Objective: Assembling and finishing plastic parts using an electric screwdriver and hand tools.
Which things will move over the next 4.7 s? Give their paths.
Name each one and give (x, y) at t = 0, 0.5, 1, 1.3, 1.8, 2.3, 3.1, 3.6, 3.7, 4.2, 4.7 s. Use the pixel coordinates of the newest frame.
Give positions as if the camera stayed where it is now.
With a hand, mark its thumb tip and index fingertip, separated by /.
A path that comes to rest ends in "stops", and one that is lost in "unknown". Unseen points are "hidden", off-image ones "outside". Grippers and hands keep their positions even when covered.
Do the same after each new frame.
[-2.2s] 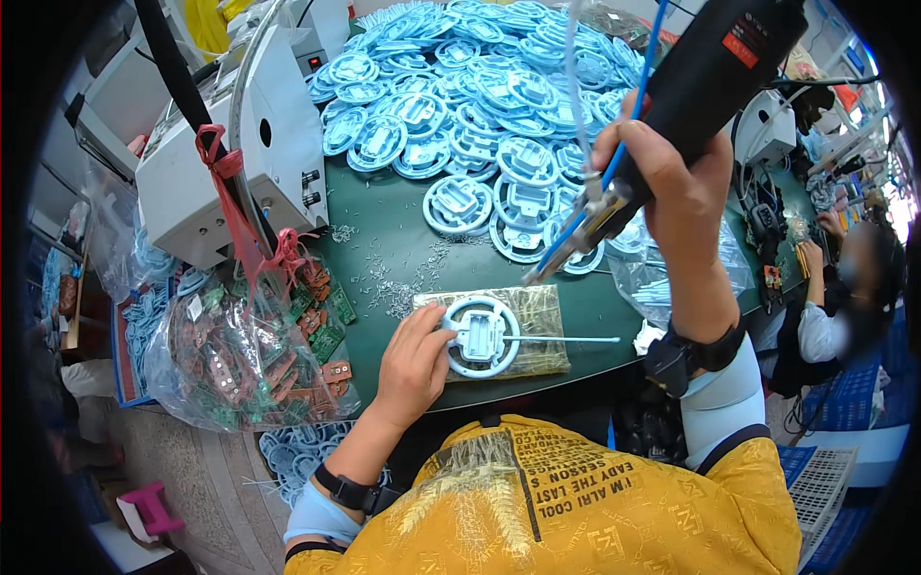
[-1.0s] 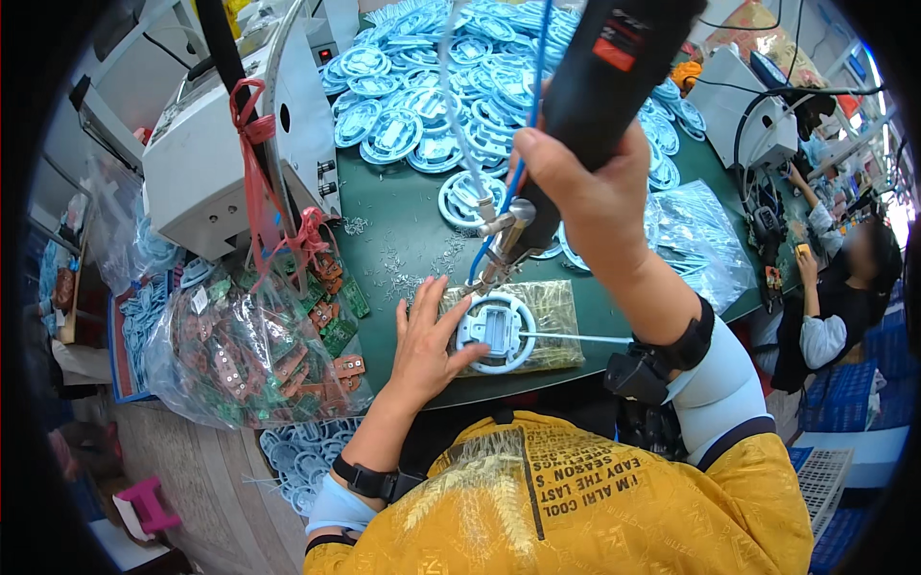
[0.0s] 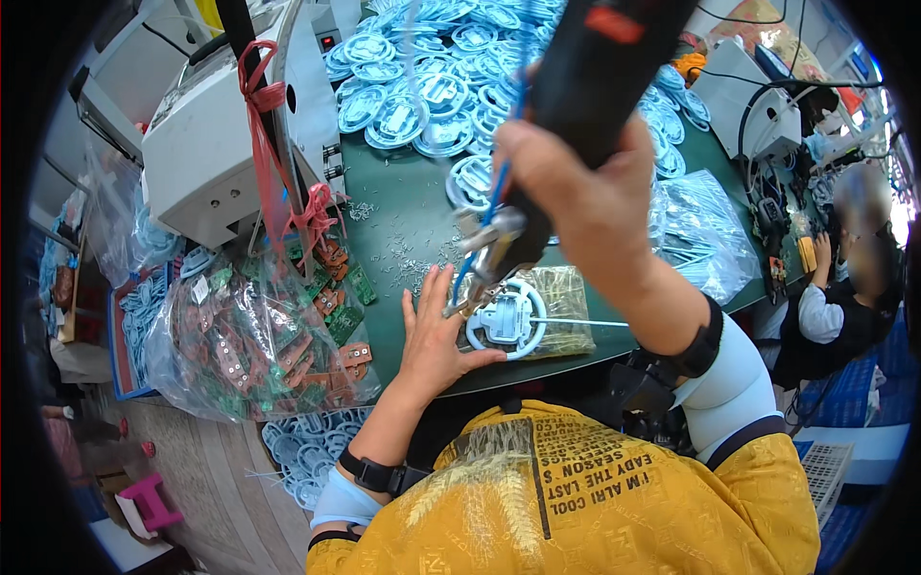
black electric screwdriver: (583, 108) (706, 135) (707, 148) (725, 180) (709, 195) (719, 204) (647, 186) (757, 151) (746, 155) (734, 154) (727, 154)
light blue plastic ring with attached rod: (507, 318) (505, 317) (505, 317) (505, 315) (503, 313) (488, 304) (498, 299) stops
left hand: (497, 359)/(477, 295) (515, 359)/(510, 290) (511, 357)/(503, 280) unknown
right hand: (508, 130)/(525, 75) (637, 132)/(651, 88) (626, 142)/(643, 95) (642, 173)/(656, 121) (610, 196)/(627, 138) (613, 215)/(638, 111) (526, 222)/(550, 146) (712, 136)/(708, 105) (693, 140)/(694, 107) (682, 141)/(685, 114) (679, 144)/(680, 115)

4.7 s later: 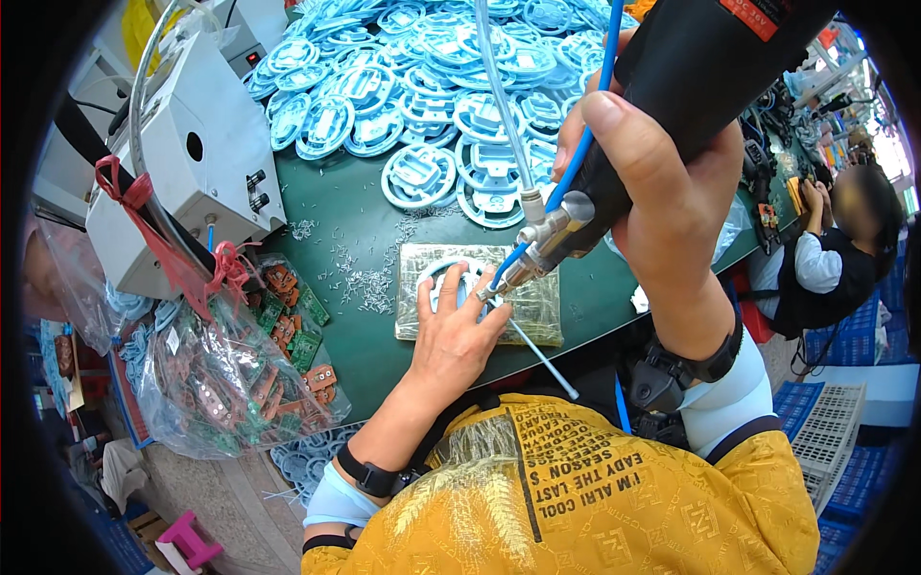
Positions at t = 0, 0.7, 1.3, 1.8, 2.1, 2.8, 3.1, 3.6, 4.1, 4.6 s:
black electric screwdriver: (669, 103) (695, 77) (708, 80) (696, 33) stops
light blue plastic ring with attached rod: (455, 292) (461, 299) (454, 322) (416, 330) (427, 324) (445, 296) (455, 279) (412, 287) hidden hidden
light blue plastic ring housing: (417, 175) (417, 175) (417, 175) (417, 175) (417, 175) (417, 175) (417, 175) (417, 175) (414, 177) (454, 237)
left hand: (496, 328)/(507, 306) (475, 330)/(475, 290) (477, 370)/(442, 286) (422, 362)/(397, 329) (429, 357)/(411, 321) (428, 301)/(416, 283) (423, 273)/(413, 261) (417, 317)/(405, 297) (328, 478)/(315, 462) (321, 309)/(303, 304)
right hand: (599, 99)/(601, 58) (631, 48)/(644, 23) (631, 104)/(668, 65) (690, 190)/(718, 159) (455, 361)/(477, 339) (473, 343)/(485, 320) (471, 337)/(491, 317) (489, 288)/(498, 270) (430, 186)/(397, 164) (481, 227)/(482, 235)

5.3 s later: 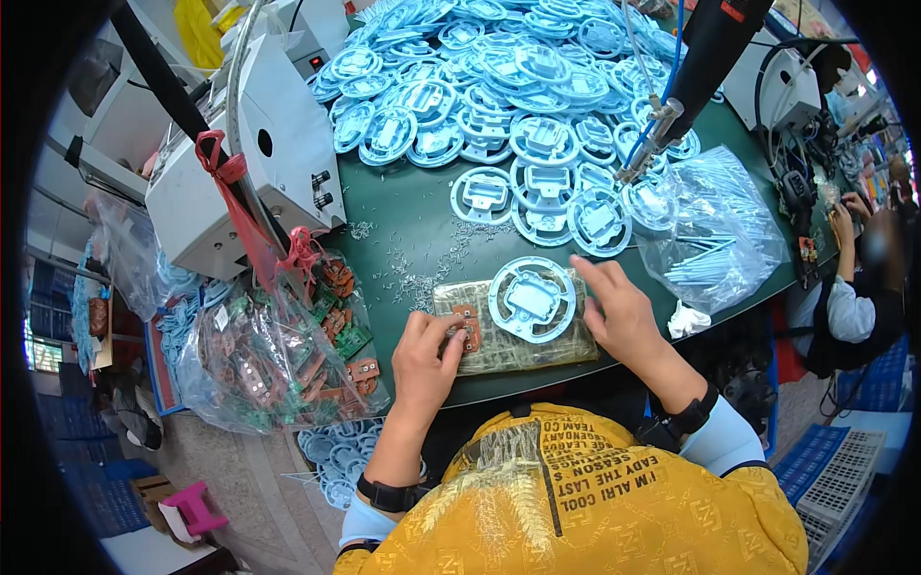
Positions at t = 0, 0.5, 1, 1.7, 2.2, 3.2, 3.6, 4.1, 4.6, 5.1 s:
light blue plastic ring housing: (531, 299) (506, 310) (506, 310) (502, 317) (489, 333) (500, 332) stops
small brown circuit board: (466, 326) (469, 312) (500, 312) (499, 317) (487, 333) (496, 333) stops
left hand: (463, 333)/(458, 329) (466, 320)/(469, 308) (498, 317)/(503, 305) (497, 346)/(494, 315) (483, 363)/(482, 334) (512, 378)/(494, 330) stops
right hand: (586, 302)/(581, 262) (549, 345)/(531, 330) (542, 347)/(527, 333) (702, 249)/(701, 251) (709, 250)/(707, 253) (590, 316)/(586, 309) (588, 319)/(585, 310) (578, 323)/(578, 313) (576, 326)/(576, 315) (666, 89)/(670, 58)

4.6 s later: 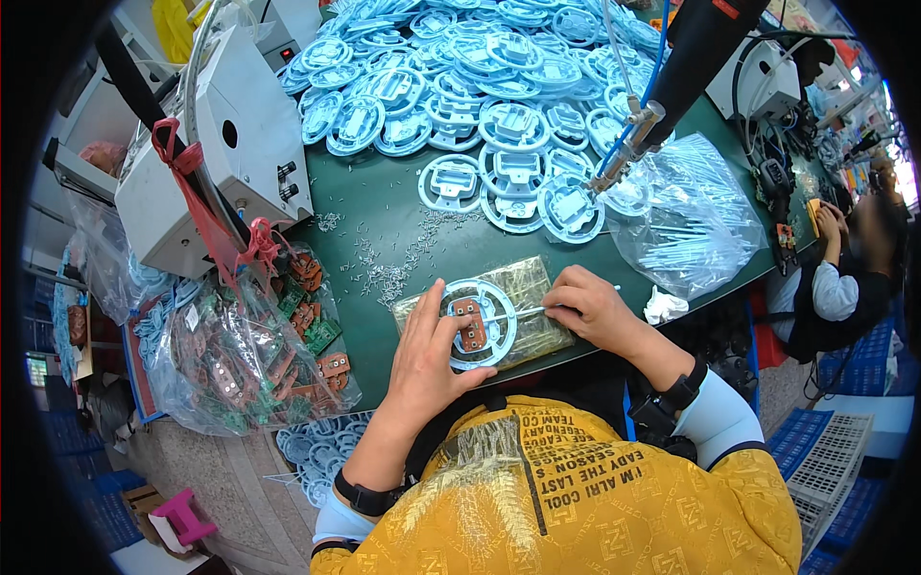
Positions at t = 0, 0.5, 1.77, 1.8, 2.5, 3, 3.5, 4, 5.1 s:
black electric screwdriver: (691, 65) (673, 45) (608, 119) (605, 121) (569, 139) (539, 91) (524, 97) (635, 113) (634, 140)
light blue plastic ring housing: (473, 323) (474, 323) (475, 324) (475, 324) (475, 324) (473, 327) (477, 325) (477, 302) (475, 303)
small brown circuit board: (469, 325) (470, 325) (470, 321) (470, 322) (471, 321) (472, 329) (475, 327) (472, 301) (475, 302)
thin light blue plastic rod: (554, 305) (556, 304) (569, 298) (569, 298) (563, 301) (551, 309) (552, 308) (567, 278) hidden
left hand: (485, 372)/(470, 321) (486, 371)/(469, 319) (472, 335)/(467, 320) (471, 336)/(467, 320) (468, 337)/(466, 321) (454, 356)/(441, 326) (476, 372)/(468, 334) (480, 357)/(470, 318) (485, 354)/(471, 316)
right hand: (551, 314)/(550, 303) (641, 69)/(647, 39) (500, 157)/(508, 37) (496, 162)/(507, 42) (469, 200)/(478, 95) (447, 128)/(464, 38) (432, 147)/(448, 69) (527, 130)/(532, 24) (517, 183)/(523, 51)

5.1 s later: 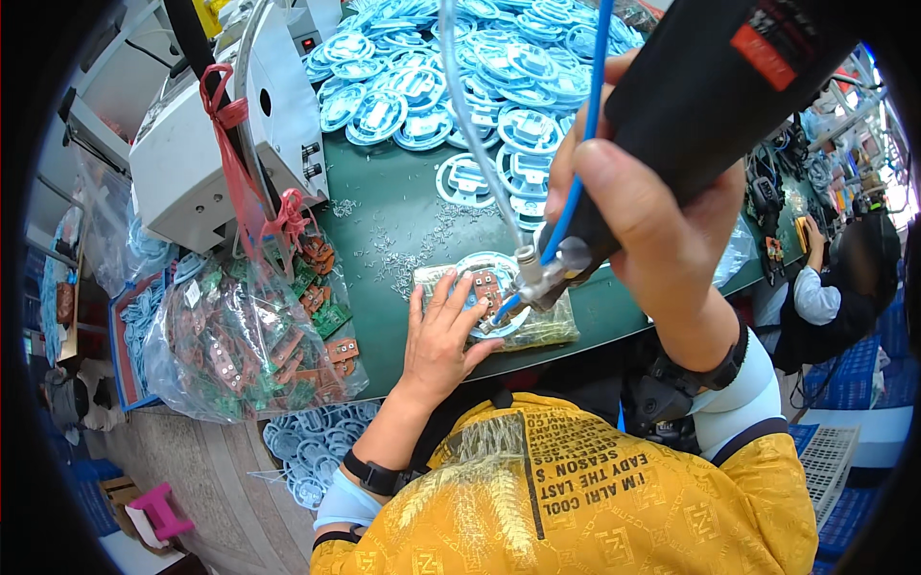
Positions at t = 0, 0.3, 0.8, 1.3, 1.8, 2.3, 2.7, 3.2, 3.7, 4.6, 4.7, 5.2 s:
black electric screwdriver: (676, 126) (649, 134) (658, 128) (740, 94) (723, 47) stops
light blue plastic ring housing: (486, 295) (486, 296) (485, 292) (483, 318) (487, 317) (489, 318) (493, 315) (491, 315) (486, 318) (461, 329) (464, 327) (469, 324)
small brown circuit board: (486, 293) (486, 296) (482, 292) (480, 320) (484, 317) (484, 318) (488, 315) (486, 315) (483, 319) hidden hidden hidden
thin light blue plastic rod: hidden hidden hidden (562, 299) (560, 300) (563, 298) (548, 305) (549, 301) (560, 310) (537, 319) (540, 318) (541, 312)
bunch of light blue plastic rings: hidden hidden hidden (522, 35) (516, 60) (442, 139) (391, 180) (391, 180) (391, 180) hidden hidden hidden
bunch of light blue plastic rings: hidden hidden hidden hidden hidden hidden hidden hidden hidden (611, 129) (606, 131) (616, 79)
left hand: (494, 346)/(483, 307) (494, 347)/(483, 309) (489, 346)/(479, 306) (479, 373)/(478, 330) (484, 369)/(481, 327) (486, 370)/(482, 328) (488, 364)/(486, 321) (486, 363)/(485, 323) (475, 308)/(470, 281) (470, 343)/(475, 299) (472, 342)/(478, 298) (476, 336)/(480, 292)
right hand: (595, 148)/(598, 56) (568, 164)/(579, 79) (580, 152)/(594, 85) (712, 116)/(762, 99) (505, 127)/(523, 81) (487, 158)/(468, 127) (474, 160)/(472, 151) (487, 238)/(486, 194) (605, 241)/(611, 233) (627, 109)/(651, 120) (625, 109)/(640, 113) (617, 78)/(617, 86)

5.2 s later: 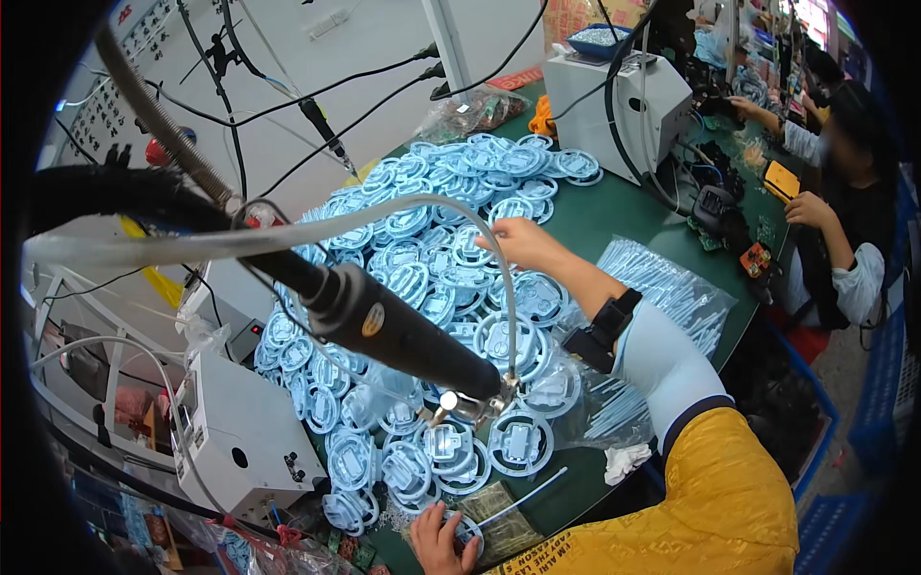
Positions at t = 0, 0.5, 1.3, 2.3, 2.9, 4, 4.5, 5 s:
light blue plastic ring housing: (458, 536) (453, 540) (458, 538) (457, 537) (460, 532) (459, 514) stops
bunch of light blue plastic rings: (482, 247) (448, 321) hidden hidden hidden hidden hidden hidden
light blue plastic wheel-shaped part: hidden hidden hidden hidden hidden (419, 402) (322, 520) (381, 429)
left hand: (471, 539)/(454, 514) (470, 541)/(453, 517) (473, 540)/(456, 516) (474, 539)/(456, 515) (485, 535)/(465, 510) (437, 428)/(427, 423) (323, 549)/(313, 538) (393, 453)/(373, 426)
right hand: (478, 252)/(491, 248) (456, 273)/(464, 285) (513, 261)/(522, 228) (526, 257)/(528, 225) (463, 363)/(453, 355) (559, 457)/(551, 450) (562, 466)/(547, 460) (552, 477)/(539, 473)

